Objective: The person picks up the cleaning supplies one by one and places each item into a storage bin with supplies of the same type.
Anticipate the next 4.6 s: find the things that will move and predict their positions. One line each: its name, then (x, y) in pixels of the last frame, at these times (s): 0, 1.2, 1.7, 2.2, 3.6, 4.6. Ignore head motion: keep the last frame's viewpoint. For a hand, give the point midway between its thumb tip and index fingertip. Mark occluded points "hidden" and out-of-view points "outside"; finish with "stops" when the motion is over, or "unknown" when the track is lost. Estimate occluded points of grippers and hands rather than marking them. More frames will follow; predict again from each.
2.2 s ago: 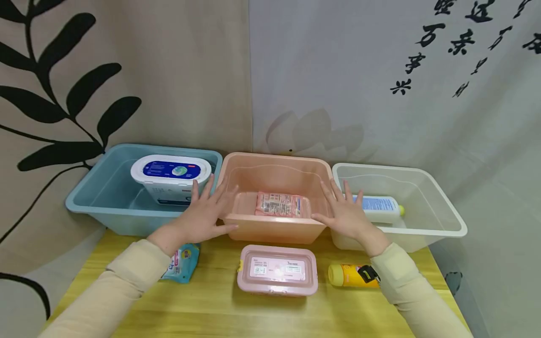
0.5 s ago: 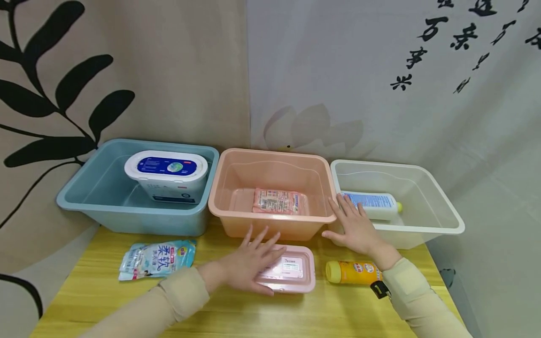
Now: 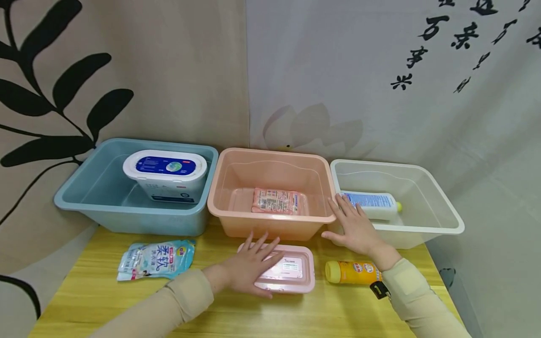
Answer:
pink lidded plastic box: (275, 269) (274, 269) (273, 265) (260, 257) (180, 193) (150, 175)
left hand: (275, 273) (271, 273) (269, 268) (254, 262) (179, 202) (152, 183)

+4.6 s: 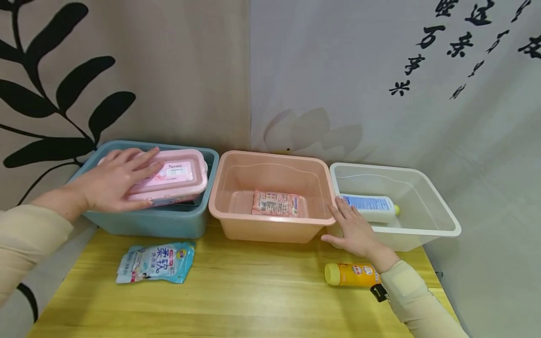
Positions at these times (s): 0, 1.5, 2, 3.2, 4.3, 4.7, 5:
pink lidded plastic box: (154, 177) (165, 190) (165, 190) (167, 198) stops
left hand: (155, 185) (160, 197) (163, 197) (160, 200) (163, 223) (162, 246) (161, 259)

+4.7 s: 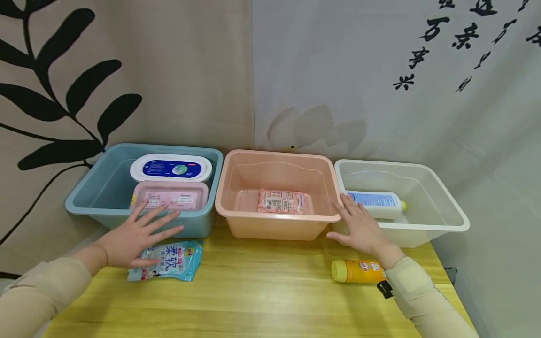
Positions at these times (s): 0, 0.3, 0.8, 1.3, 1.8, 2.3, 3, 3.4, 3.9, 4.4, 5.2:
light blue refill pouch: (167, 261) (167, 261) (167, 261) (167, 261) (167, 261) (169, 260) (172, 265) (180, 264) (193, 260) (202, 256) (212, 255)
left hand: (169, 244) (169, 256) (166, 266) (167, 267) (172, 266) (170, 268) (173, 270) (180, 268) (190, 264) (197, 260) (206, 258)

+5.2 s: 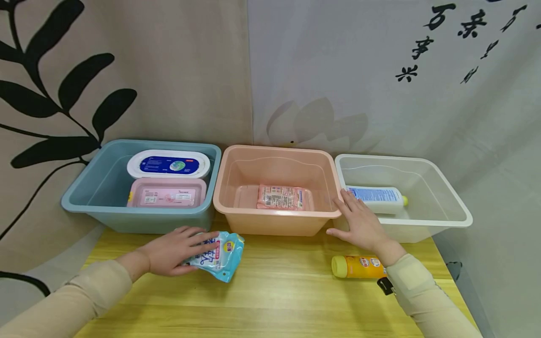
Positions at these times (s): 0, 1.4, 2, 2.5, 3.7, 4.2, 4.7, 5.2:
light blue refill pouch: (210, 253) (224, 240) (239, 218) (254, 205) (270, 187) (269, 188) (270, 207) (270, 207)
left hand: (204, 256) (218, 241) (230, 219) (245, 207) (264, 190) (264, 192) (266, 188) (261, 183)

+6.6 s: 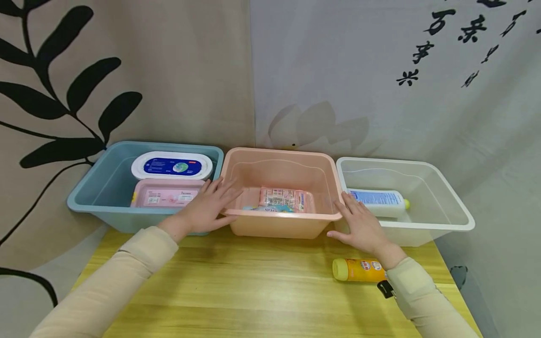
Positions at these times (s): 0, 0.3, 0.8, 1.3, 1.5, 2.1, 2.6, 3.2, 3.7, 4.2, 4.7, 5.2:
left hand: (237, 202) (231, 206) (229, 211) unknown
right hand: (325, 215) (325, 216) (326, 216) (340, 221) (353, 229) (384, 257) (384, 263) (381, 266) (376, 266) (374, 268) (375, 275) (378, 277)

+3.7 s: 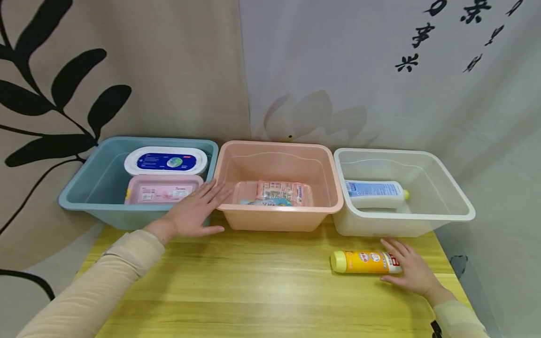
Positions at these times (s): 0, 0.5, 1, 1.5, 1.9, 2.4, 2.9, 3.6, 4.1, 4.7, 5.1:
yellow-orange detergent bottle: (368, 262) (368, 262) (367, 264) (370, 265) (373, 261) (381, 257) (391, 253) (398, 243) (404, 229) (406, 211) (403, 199)
right hand: (375, 259) (372, 260) (374, 267) (376, 269) (380, 266) (390, 261) (400, 257) (409, 247) (416, 234) (419, 218) (415, 207)

